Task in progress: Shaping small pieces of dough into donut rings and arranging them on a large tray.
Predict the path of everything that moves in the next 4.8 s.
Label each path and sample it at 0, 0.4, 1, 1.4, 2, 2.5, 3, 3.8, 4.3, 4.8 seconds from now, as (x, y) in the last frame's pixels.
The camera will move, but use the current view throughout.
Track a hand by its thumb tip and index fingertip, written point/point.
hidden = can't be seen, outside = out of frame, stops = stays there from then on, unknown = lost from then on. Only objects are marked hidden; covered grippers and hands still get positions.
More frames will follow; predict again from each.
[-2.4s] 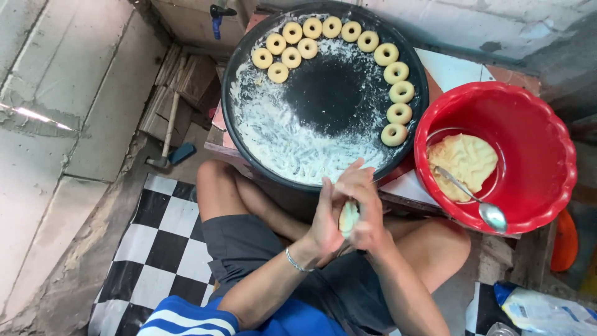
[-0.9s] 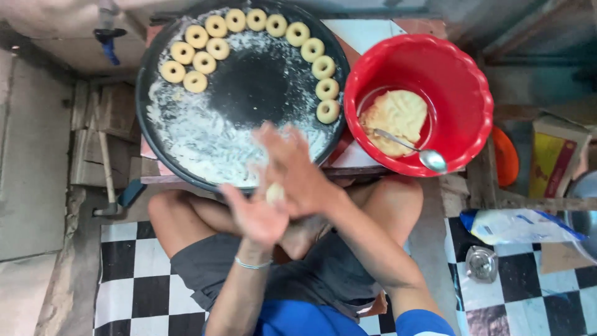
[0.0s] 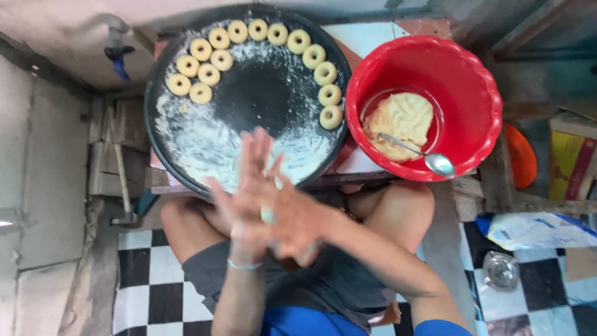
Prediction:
small piece of pale dough: (268, 215) (268, 208) (269, 199) (264, 195) (268, 203) (282, 213) (263, 220) (277, 221) (268, 218) (265, 212)
left hand: (194, 194)/(246, 149) (176, 188)/(216, 136) (206, 188)/(259, 150) (216, 189)/(250, 151) (224, 192)/(248, 164) (218, 185)/(254, 146) (204, 211)/(248, 181) (216, 190)/(258, 155) (198, 206)/(242, 173) (213, 196)/(256, 167)
right hand: (268, 239)/(240, 221) (247, 244)/(216, 238) (272, 204)/(246, 192) (251, 211)/(237, 188) (261, 237)/(227, 216) (285, 192)/(253, 187) (267, 240)/(237, 207) (284, 216)/(247, 200) (296, 225)/(234, 183) (257, 176)/(245, 146)

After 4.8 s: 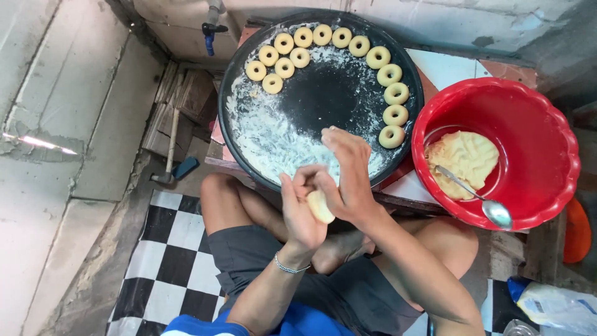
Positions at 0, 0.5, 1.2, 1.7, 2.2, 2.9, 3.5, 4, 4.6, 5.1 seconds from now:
small piece of pale dough: (320, 206) (327, 219) (331, 214) (321, 214) (326, 213) (322, 215) (322, 208) hidden hidden hidden
left hand: (273, 177)/(319, 162) (290, 170)/(330, 149) (290, 174)/(332, 147) (264, 167)/(310, 148) (291, 167)/(326, 179) (286, 170)/(320, 183) (282, 174)/(324, 164) (291, 172)/(340, 155) (260, 173)/(297, 135) (283, 188)/(304, 156)
right hand: (324, 170)/(324, 139) (339, 197)/(311, 171) (356, 202)/(312, 164) (353, 203)/(305, 196) (335, 184)/(321, 160) (328, 198)/(306, 162) (328, 178)/(323, 153) (324, 204)/(308, 176) (300, 210)/(285, 181) (293, 243)/(261, 214)

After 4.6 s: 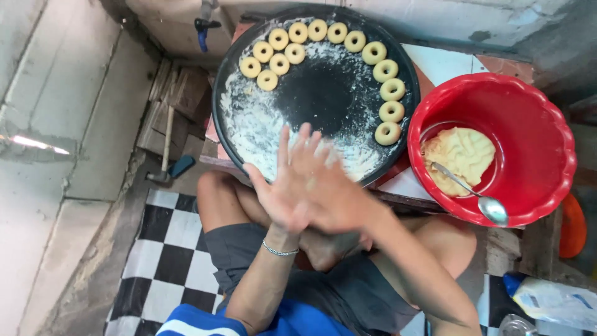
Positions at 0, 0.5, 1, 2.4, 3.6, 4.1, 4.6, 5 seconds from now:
small piece of pale dough: hidden hidden hidden (314, 201) (297, 203) (308, 203) (319, 204) (317, 206)
left hand: (257, 174)/(293, 136) (281, 189)/(302, 157) (307, 181)/(333, 159) (271, 169)/(318, 154) (248, 167)/(300, 133) (295, 174)/(303, 165) (284, 171)/(325, 153) (286, 172)/(333, 159)
right hand: (297, 210)/(282, 182) (290, 243)/(258, 215) (313, 216)/(291, 187) (297, 215)/(289, 169) (292, 231)/(276, 202) (300, 229)/(285, 207) (306, 212)/(288, 182) (300, 220)/(291, 182)

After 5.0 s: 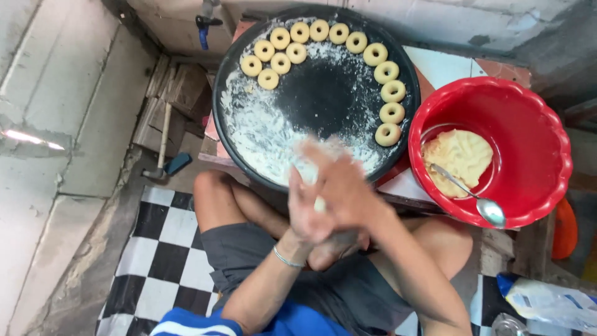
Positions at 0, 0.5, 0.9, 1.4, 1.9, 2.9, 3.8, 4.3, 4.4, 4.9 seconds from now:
small piece of pale dough: (320, 203) (319, 183) (325, 188) (324, 208) (331, 223) (325, 214) (334, 220) (331, 214) stops
left hand: (289, 169)/(336, 157) (263, 158)/(314, 137) (283, 170)/(325, 154) (289, 177)/(317, 145) (284, 173)/(328, 146) (276, 176)/(322, 158) (298, 178)/(331, 147) (270, 171)/(314, 150) (289, 165)/(328, 149) (276, 171)/(320, 159)
right hand: (303, 218)/(295, 179) (317, 181)/(310, 151) (323, 195)/(318, 161) (333, 193)/(324, 159) (363, 203)/(323, 189) (355, 233)/(314, 191) (367, 212)/(321, 190) (375, 216)/(307, 199) (380, 209)/(311, 199) (365, 210)/(318, 206)

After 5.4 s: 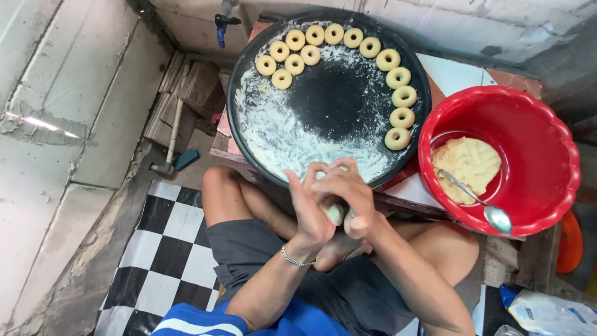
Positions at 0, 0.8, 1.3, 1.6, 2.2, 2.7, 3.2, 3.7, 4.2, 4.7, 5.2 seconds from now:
small piece of pale dough: (333, 214) (339, 218) (334, 211) (343, 205) (345, 215) (343, 216) (343, 213) (329, 210) (338, 210) (341, 218) (344, 220)
left hand: (284, 171)/(327, 177) (291, 161)/(339, 154) (291, 169)/(326, 166) (308, 170)/(352, 164) (316, 168)/(342, 147) (308, 162)/(345, 151) (286, 168)/(332, 168) (284, 171)/(319, 201) (289, 178)/(335, 180) (293, 167)/(334, 162) (306, 168)/(344, 154)
right hand: (367, 225)/(314, 187) (364, 202)/(323, 193) (369, 230)/(317, 189) (359, 192)/(360, 153) (372, 193)/(341, 164) (376, 186)/(337, 195) (369, 210)/(315, 190) (355, 209)/(326, 177) (347, 204)/(335, 174) (348, 211)/(334, 165) (364, 212)/(338, 169)

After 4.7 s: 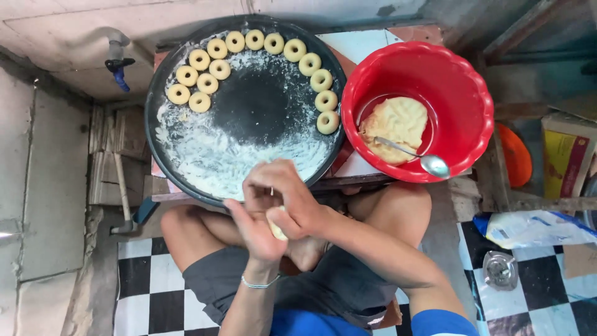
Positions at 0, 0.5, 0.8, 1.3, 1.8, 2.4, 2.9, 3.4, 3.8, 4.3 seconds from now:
small piece of pale dough: (278, 227) (285, 227) (286, 228) hidden hidden (282, 204) (281, 214) (281, 225) (282, 210) (259, 207)
left hand: (220, 191)/(261, 173) (236, 187)/(274, 159) (211, 193)/(261, 167) (235, 193)/(267, 190) (207, 189)/(248, 146) (221, 204)/(258, 169) (191, 194)/(242, 141) (232, 201)/(286, 161) (226, 209)/(273, 172) (183, 195)/(232, 137)
right hand: (275, 221)/(250, 180) (292, 217)/(258, 181) (313, 243)/(256, 226) (258, 210)/(242, 179) (261, 249)/(229, 223) (279, 213)/(249, 188) (248, 237)/(206, 202) (271, 232)/(237, 206) (278, 217)/(248, 179) (258, 229)/(224, 191)

